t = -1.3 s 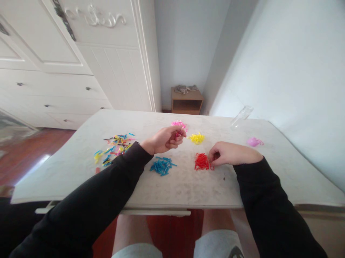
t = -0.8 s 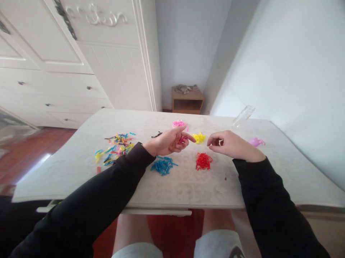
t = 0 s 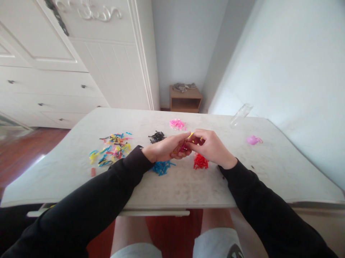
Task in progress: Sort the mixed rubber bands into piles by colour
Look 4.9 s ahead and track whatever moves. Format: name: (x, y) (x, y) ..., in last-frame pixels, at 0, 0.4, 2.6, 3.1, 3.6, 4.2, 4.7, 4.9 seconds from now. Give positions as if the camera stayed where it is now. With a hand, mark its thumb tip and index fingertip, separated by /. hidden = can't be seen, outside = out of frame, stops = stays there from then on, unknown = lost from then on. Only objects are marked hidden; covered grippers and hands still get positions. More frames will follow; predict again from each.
right hand: (188, 143)/(191, 147) (186, 143)/(192, 147) (204, 129)/(218, 137) (204, 128)/(212, 138) (198, 137)/(199, 133) (205, 131)/(204, 133) (205, 130)/(202, 130) (205, 130)/(203, 130)

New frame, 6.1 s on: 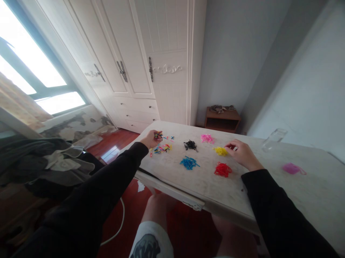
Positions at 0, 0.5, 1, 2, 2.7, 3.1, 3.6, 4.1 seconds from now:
handful of mixed-colour rubber bands: (158, 136) (163, 137) (200, 134) (200, 139) (196, 136) (197, 138) stops
blue rubber band: hidden hidden hidden hidden (196, 155) (197, 164) stops
left hand: (161, 133)/(160, 131) (167, 129)/(160, 132) (206, 127)/(201, 134) (205, 129)/(203, 137) (201, 127)/(197, 135) (201, 125)/(200, 137) (204, 128)/(205, 140) (203, 131)/(202, 138)
right hand: (226, 148)/(226, 149) (226, 149)/(225, 150) (224, 144)/(224, 146) (203, 136)/(201, 137) (198, 150)/(199, 153) (196, 147)/(198, 151) (204, 139)/(202, 140) (208, 135)/(207, 137)

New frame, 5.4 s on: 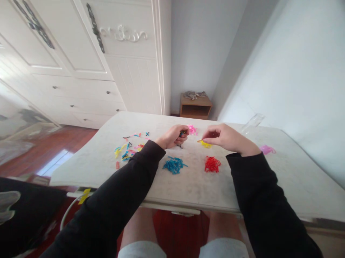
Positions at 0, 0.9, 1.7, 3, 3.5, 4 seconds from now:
handful of mixed-colour rubber bands: (182, 134) (190, 140) (189, 140) (189, 142) (185, 138) (182, 137)
yellow rubber band: hidden (194, 139) (202, 133) hidden hidden hidden
left hand: (188, 131)/(186, 134) (198, 128)/(190, 141) (197, 137)/(194, 143) (199, 127)/(195, 141) (193, 134)/(191, 139) (185, 136)/(191, 134)
right hand: (202, 142)/(203, 143) (195, 139)/(194, 138) (208, 134)/(208, 136) (195, 140)/(194, 143) (192, 145)/(192, 147) (184, 154)/(182, 154)

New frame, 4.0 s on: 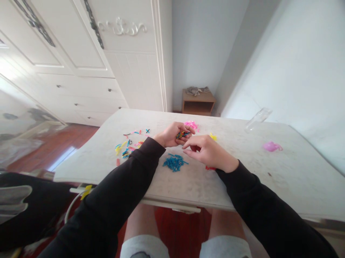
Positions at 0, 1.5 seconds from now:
handful of mixed-colour rubber bands: (183, 134) (172, 153)
left hand: (185, 132)/(192, 131) (184, 150)/(179, 158)
right hand: (184, 151)/(183, 152) (199, 138)/(196, 139)

